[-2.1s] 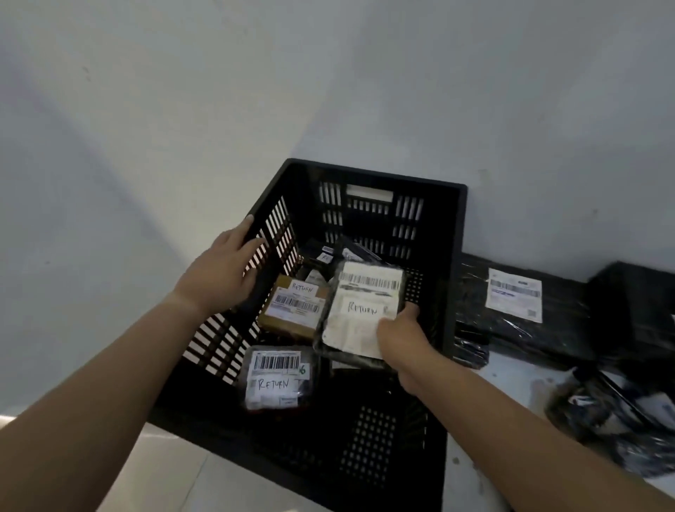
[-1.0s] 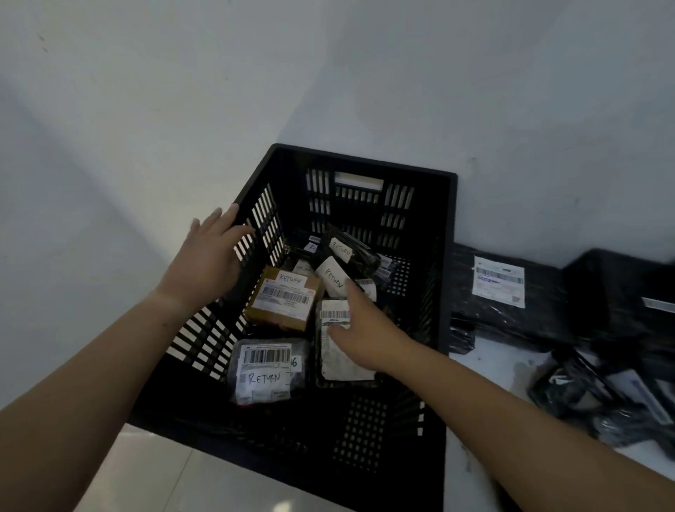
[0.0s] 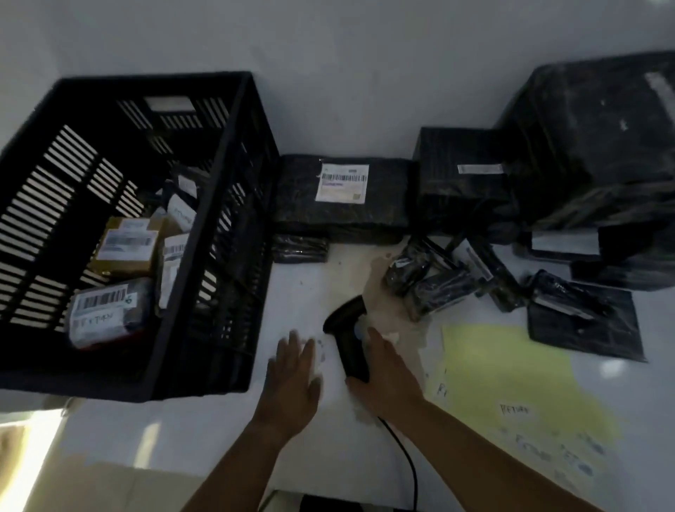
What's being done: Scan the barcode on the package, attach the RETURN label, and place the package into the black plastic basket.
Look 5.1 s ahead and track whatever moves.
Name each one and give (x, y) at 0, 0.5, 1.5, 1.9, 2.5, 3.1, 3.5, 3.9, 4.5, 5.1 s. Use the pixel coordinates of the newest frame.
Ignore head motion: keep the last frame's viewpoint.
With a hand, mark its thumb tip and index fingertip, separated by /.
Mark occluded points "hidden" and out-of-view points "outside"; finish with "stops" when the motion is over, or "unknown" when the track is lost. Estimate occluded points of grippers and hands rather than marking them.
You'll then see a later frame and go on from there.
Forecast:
black handheld barcode scanner: (349, 336) (368, 339) (548, 408) (527, 430) (544, 437) (541, 429) (396, 352) (364, 374) (351, 354) (351, 354)
black wrapped package marked B: (443, 292) (443, 292) (403, 323) (386, 311) (389, 303) (381, 293) (341, 306) (364, 323) (434, 363) (419, 347)
left hand: (319, 375)/(301, 337) (325, 384)/(311, 346) (369, 318)/(379, 311) (339, 304)/(373, 293) (344, 294)/(378, 287) (342, 282)/(370, 275) (295, 298)/(328, 290) (352, 324)/(345, 311) (434, 354)/(402, 328) (452, 465)/(470, 429)
right hand: (344, 375)/(367, 326) (365, 391)/(371, 324) (607, 440)/(523, 425) (551, 476)/(514, 453) (588, 496)/(533, 471) (580, 493)/(529, 467) (408, 406)/(398, 345) (362, 389)/(368, 358) (542, 441)/(543, 402) (511, 429)/(505, 410)

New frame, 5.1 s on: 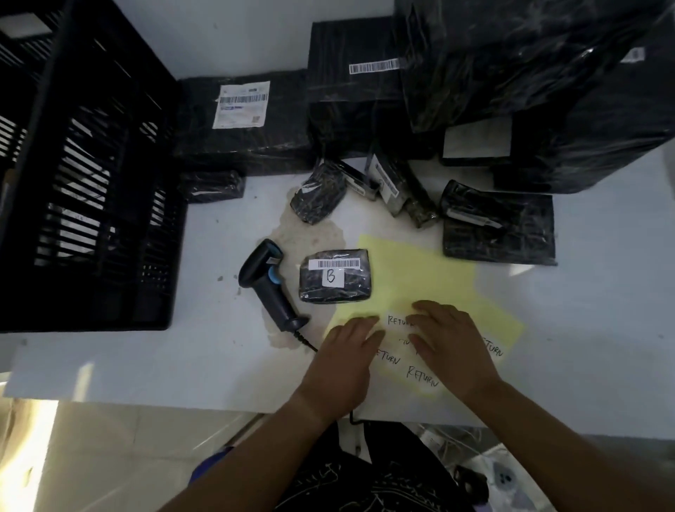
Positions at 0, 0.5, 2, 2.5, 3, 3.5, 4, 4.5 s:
white RETURN sticker: (402, 321) (402, 321) (402, 321) (398, 316) (394, 312) (434, 292) (348, 281) (321, 284)
left hand: (354, 374)/(376, 342) (357, 346)/(366, 311) (354, 349)/(366, 312) (357, 343)/(366, 309) (358, 340)/(367, 306) (353, 318)/(358, 304) (328, 293)/(323, 258) (317, 278)/(318, 255)
right hand: (417, 339)/(413, 323) (395, 312)/(388, 302) (391, 307)/(387, 308) (390, 312)/(385, 306) (399, 308)/(396, 312) (435, 287)/(436, 283) (367, 282)/(362, 262) (343, 287)/(328, 266)

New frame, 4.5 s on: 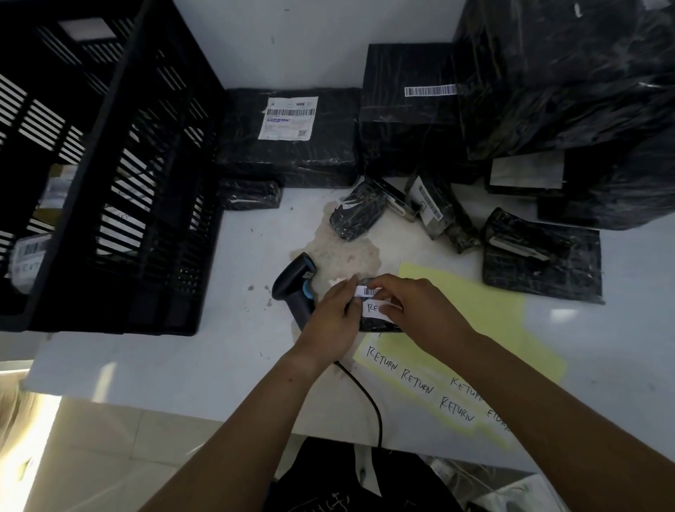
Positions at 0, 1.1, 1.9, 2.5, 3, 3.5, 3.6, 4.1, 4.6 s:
black wrapped package marked B: (378, 305) (380, 305) (385, 306) (386, 305) (378, 257) (59, 139) outside (89, 154) (109, 156)
white RETURN sticker: (378, 309) (381, 310) (385, 310) (384, 310) (378, 261) (35, 130) outside (76, 153) (100, 153)
left hand: (354, 297)/(355, 273) (368, 301)/(363, 280) (365, 298)/(364, 280) (361, 301)/(363, 278) (301, 275)/(304, 234) outside outside outside outside
right hand: (382, 308)/(367, 286) (387, 305)/(376, 294) (391, 308)/(408, 308) (404, 301)/(410, 311) (408, 252)/(430, 221) (76, 147)/(79, 103) (9, 129)/(9, 83) (89, 139)/(111, 124) (99, 163)/(137, 152)

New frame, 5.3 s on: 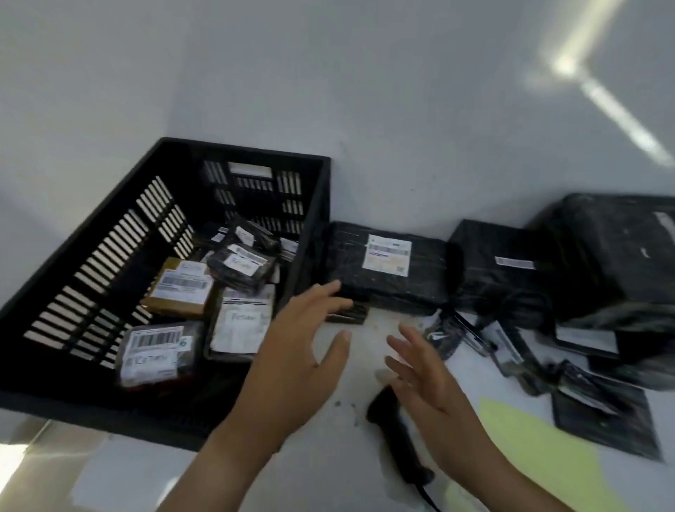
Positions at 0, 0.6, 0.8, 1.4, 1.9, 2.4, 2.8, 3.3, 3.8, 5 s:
black handheld barcode scanner: (397, 435) (397, 435) (397, 435) (397, 435) (399, 433) (432, 421) (452, 467) (484, 494) (463, 433) (395, 408)
small black wrapped package with barcode: (443, 336) (439, 347) (434, 351) (406, 375) (372, 387) (352, 367) (375, 356) (380, 357) (374, 356) (462, 448)
left hand: (349, 327)/(355, 299) (384, 349)/(376, 346) (378, 361)/(360, 353) (385, 351)/(389, 348) (362, 367)/(356, 370) (322, 355)/(347, 362) (344, 347)/(370, 353) (351, 351)/(379, 353) (341, 339)/(368, 347) (465, 459)/(450, 438)
right hand: (394, 376)/(398, 326) (462, 353)/(446, 315) (466, 362)/(440, 328) (425, 375)/(425, 372) (393, 430)/(402, 418) (418, 445)/(422, 429) (442, 487)/(437, 492) outside/(457, 509) (438, 468)/(451, 433) outside/(574, 487)

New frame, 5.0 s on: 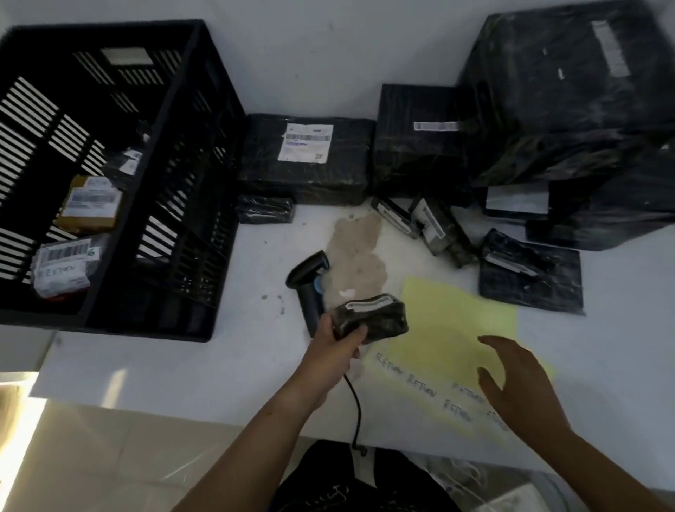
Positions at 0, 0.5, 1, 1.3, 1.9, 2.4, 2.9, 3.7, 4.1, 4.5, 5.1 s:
small black wrapped package with barcode: (370, 318) (419, 317) (422, 307) (429, 334) (433, 354) (389, 325) (399, 337) (397, 326) stops
white RETURN sticker: hidden hidden hidden hidden (611, 297) (547, 327) (486, 343) stops
yellow sheet full of RETURN stickers: (427, 382) (427, 382) (428, 389) (442, 383) (540, 294) (485, 348) (435, 357) (432, 362) stops
mostly empty yellow backing sheet: (454, 327) (446, 301) (464, 315) (461, 321) (461, 321) (461, 321) hidden hidden hidden hidden hidden
left hand: (361, 324)/(353, 309) (395, 310)/(383, 313) (384, 309)/(382, 318) (390, 323)/(383, 327) (393, 344)/(382, 349) (345, 332)/(348, 335) (371, 339)/(355, 304) (447, 382)/(441, 330) (446, 383)/(442, 332) (446, 382)/(452, 326) (445, 383)/(451, 328)
right hand: (482, 375)/(481, 341) (456, 384)/(452, 339) (483, 394)/(474, 355) (483, 381)/(498, 338) (622, 310)/(637, 283) (547, 330)/(544, 311) (482, 354)/(481, 331) (476, 342)/(469, 332) (475, 334)/(469, 331) stops

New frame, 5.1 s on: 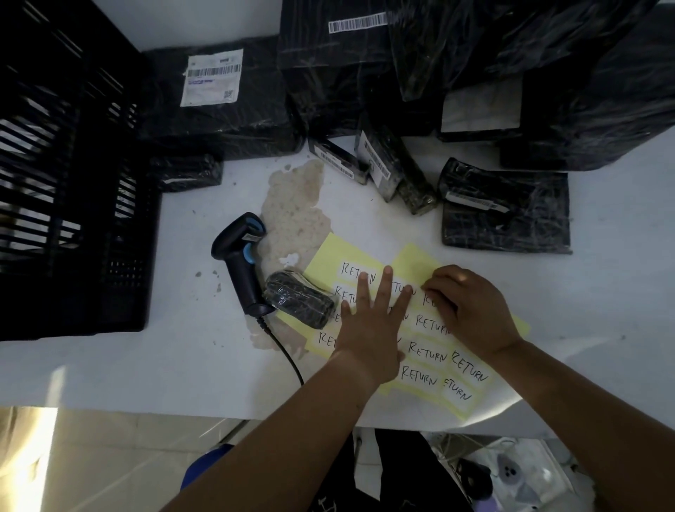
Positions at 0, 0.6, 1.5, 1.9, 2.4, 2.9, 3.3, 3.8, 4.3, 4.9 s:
small black wrapped package with barcode: (299, 299) (299, 299) (299, 299) (299, 299) (300, 279) (86, 313) outside hidden hidden hidden
white RETURN sticker: (429, 301) (430, 301) (480, 291) (437, 324) (440, 304) hidden hidden hidden hidden hidden
left hand: (403, 347)/(407, 284) (403, 348)/(407, 284) (404, 347)/(408, 283) (352, 310)/(359, 244) (295, 295)/(295, 274) (159, 251)/(192, 209) (117, 236)/(183, 256) (72, 229)/(166, 248) (88, 249)/(131, 229) (70, 249)/(104, 249)
right hand: (435, 290)/(429, 286) (434, 291)/(428, 286) (500, 277)/(492, 281) (445, 307)/(441, 308) (438, 299)/(430, 276) (326, 305)/(304, 318) (180, 273)/(123, 235) (148, 255)/(96, 181) (123, 225)/(164, 101) (162, 228)/(149, 247)

